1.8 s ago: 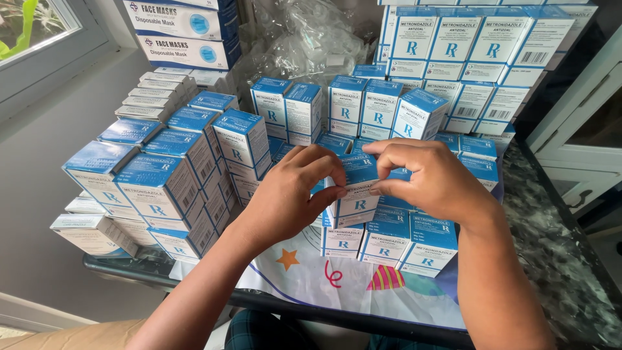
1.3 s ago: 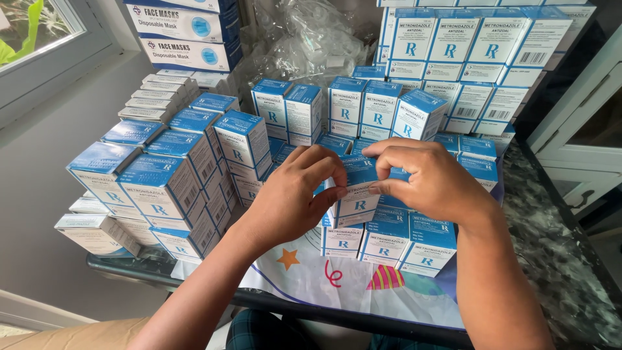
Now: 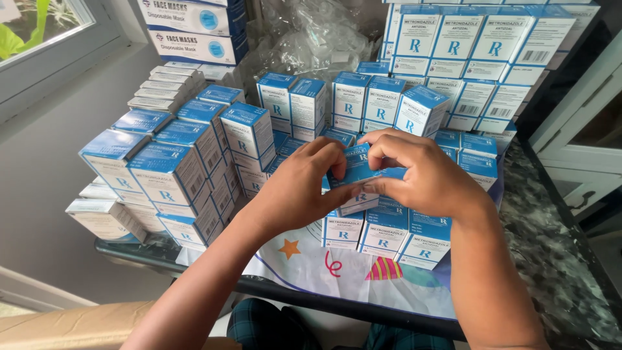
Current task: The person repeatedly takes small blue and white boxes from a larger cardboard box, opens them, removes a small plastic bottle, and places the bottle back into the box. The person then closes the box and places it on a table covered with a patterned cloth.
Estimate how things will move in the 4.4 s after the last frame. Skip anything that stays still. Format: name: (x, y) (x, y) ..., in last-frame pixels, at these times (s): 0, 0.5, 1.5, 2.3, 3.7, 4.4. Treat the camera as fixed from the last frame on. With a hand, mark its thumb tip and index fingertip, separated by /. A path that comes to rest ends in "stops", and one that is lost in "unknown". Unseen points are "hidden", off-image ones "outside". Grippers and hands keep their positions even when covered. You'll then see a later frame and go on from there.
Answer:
small blue and white medicine box: (356, 179) (234, 239) outside outside hidden hidden
small blue and white medicine box: (343, 231) (343, 231) (343, 231) (343, 231) (334, 227) (331, 228)
left hand: (355, 196)/(335, 176) (259, 270)/(225, 242) outside outside (330, 239)/(329, 202) (328, 241)/(329, 206)
right hand: (371, 188)/(378, 169) (257, 273)/(265, 238) outside outside (348, 228)/(345, 212) (348, 227)/(340, 217)

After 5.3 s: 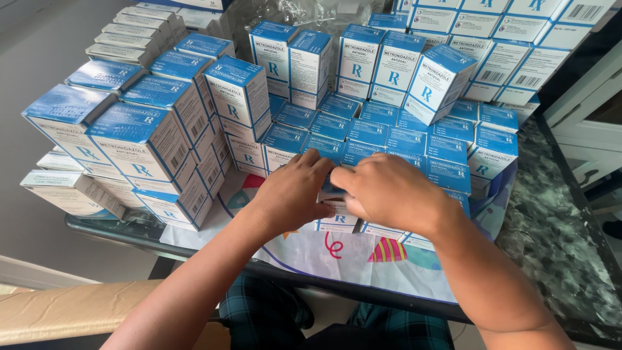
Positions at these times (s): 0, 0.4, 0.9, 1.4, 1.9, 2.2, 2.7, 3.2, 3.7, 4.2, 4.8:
small clear plastic bottle: hidden hidden hidden hidden (340, 202) (338, 204) hidden hidden hidden (350, 154) (352, 154)
left hand: (331, 217)/(334, 171) (341, 182)/(333, 160) (318, 141)/(311, 159) (310, 154)/(315, 147) (329, 225)/(319, 200) (333, 245)/(321, 205) (320, 207)/(328, 180) (332, 209)/(333, 162) (331, 211)/(347, 147) (329, 217)/(333, 121) (359, 200)/(347, 125)
right hand: (352, 196)/(350, 187) (357, 161)/(352, 156) (352, 206)/(343, 198) (352, 201)/(341, 189) (361, 195)/(370, 187) (350, 204)/(348, 198) (349, 180)/(345, 170) (334, 194)/(331, 193) (332, 191)/(339, 181) (378, 117)/(386, 110) (393, 113)/(395, 109)

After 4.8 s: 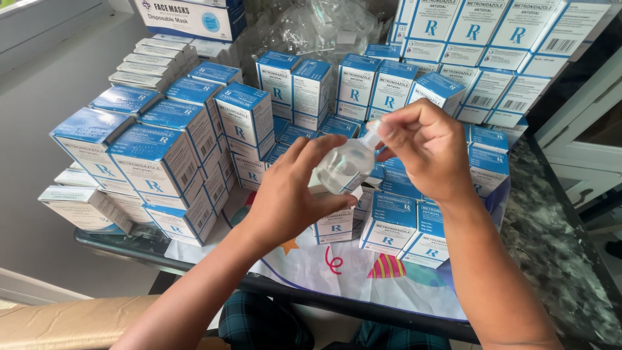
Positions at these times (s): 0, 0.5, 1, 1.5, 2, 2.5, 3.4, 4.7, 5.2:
small clear plastic bottle: (347, 165) (343, 155) (354, 173) (335, 192) (329, 203) hidden hidden hidden hidden
left hand: (354, 208)/(342, 139) (335, 184)/(334, 140) (356, 217)/(330, 135) (322, 227)/(310, 184) (316, 223)/(312, 180) (318, 197)/(306, 144) (325, 221)/(324, 203) (331, 233)/(325, 206) (337, 223)/(327, 198)
right hand: (383, 128)/(386, 125) (380, 134)/(386, 115) (373, 145)/(378, 119) (333, 186)/(339, 165) (342, 182)/(343, 171) (345, 198)/(332, 178) (351, 207)/(346, 200) (354, 212)/(351, 210) (352, 208)/(354, 208)

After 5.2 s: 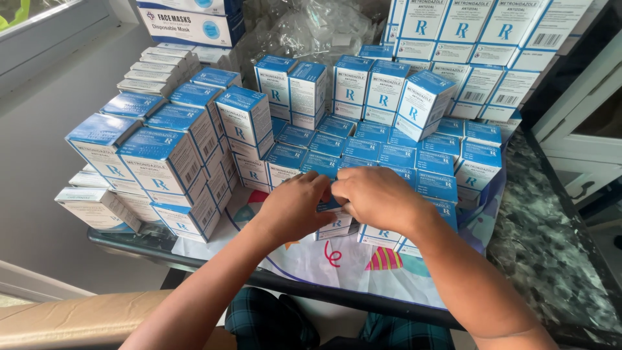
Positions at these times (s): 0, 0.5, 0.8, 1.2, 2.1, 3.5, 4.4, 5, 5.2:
small blue and white medicine box: (332, 211) (273, 211) (160, 279) outside outside hidden hidden hidden hidden
small blue and white medicine box: (382, 234) (382, 234) (382, 234) (382, 234) (382, 234) (377, 225) (338, 215) stops
left hand: (333, 220)/(323, 196) (281, 238)/(253, 216) (182, 319)/(154, 290) outside outside (360, 244)/(361, 199) (335, 229)/(328, 181) (336, 229)/(329, 180) (338, 234)/(329, 179)
right hand: (347, 205)/(349, 205) (294, 234)/(294, 204) (190, 307)/(186, 274) outside outside (382, 237)/(380, 215) (351, 217)/(349, 210) (350, 218)/(349, 208) (356, 203)/(339, 191)

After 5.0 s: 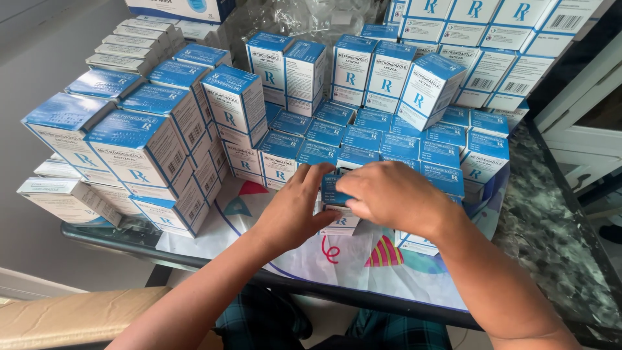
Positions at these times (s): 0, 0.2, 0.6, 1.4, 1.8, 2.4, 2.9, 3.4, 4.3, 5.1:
small blue and white medicine box: (339, 204) (341, 206) (342, 208) (341, 211) (339, 210) (344, 206) (341, 210) (344, 212) (349, 217) (349, 217)
small clear plastic bottle: hidden hidden hidden hidden hidden (344, 197) (347, 188) (349, 178) (356, 175) (353, 164)
left hand: (337, 218)/(330, 165) (339, 223)/(330, 164) (340, 228)/(327, 150) (339, 225)/(343, 185) (340, 221)/(335, 175) (339, 220)/(323, 188) (341, 226)/(329, 154) (343, 223)/(328, 161) (367, 223)/(338, 151) (334, 196)/(354, 168)
right hand: (353, 206)/(352, 196) (359, 190)/(341, 178) (357, 164)/(349, 161) (354, 204)/(350, 196) (349, 210)/(339, 202) (358, 196)/(365, 193) (340, 203)/(328, 196) (353, 148)/(351, 145) (383, 118)/(366, 129) (384, 135)/(375, 110)

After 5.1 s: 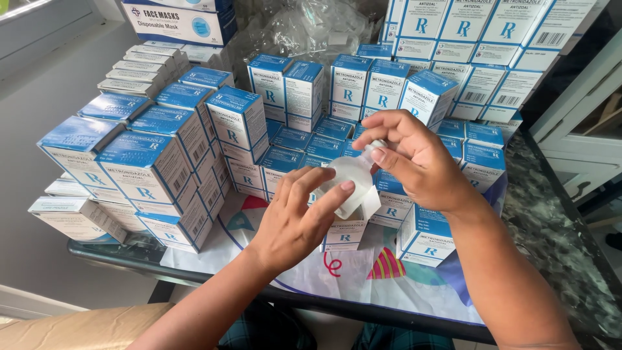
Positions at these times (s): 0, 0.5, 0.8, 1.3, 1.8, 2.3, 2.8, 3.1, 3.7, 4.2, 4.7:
small clear plastic bottle: (348, 179) (356, 193) (352, 187) (346, 202) (342, 212) hidden hidden hidden hidden hidden hidden
left hand: (331, 210)/(347, 183) (364, 239)/(331, 174) (348, 234)/(329, 168) (340, 234)/(331, 178) (331, 223)/(312, 182) (333, 228)/(332, 211) (331, 213)/(332, 192) (329, 221)/(334, 208) (329, 221)/(332, 213) (330, 226)/(327, 219) (331, 223)/(333, 212)
right hand: (376, 151)/(367, 128) (379, 159)/(369, 136) (363, 178)/(366, 155) (344, 209)/(341, 189) (376, 193)/(374, 183) (353, 195)/(344, 169) (357, 213)/(346, 198) (361, 218)/(349, 207) (359, 214)/(351, 215) (357, 216)/(354, 218) (360, 219)/(355, 219)

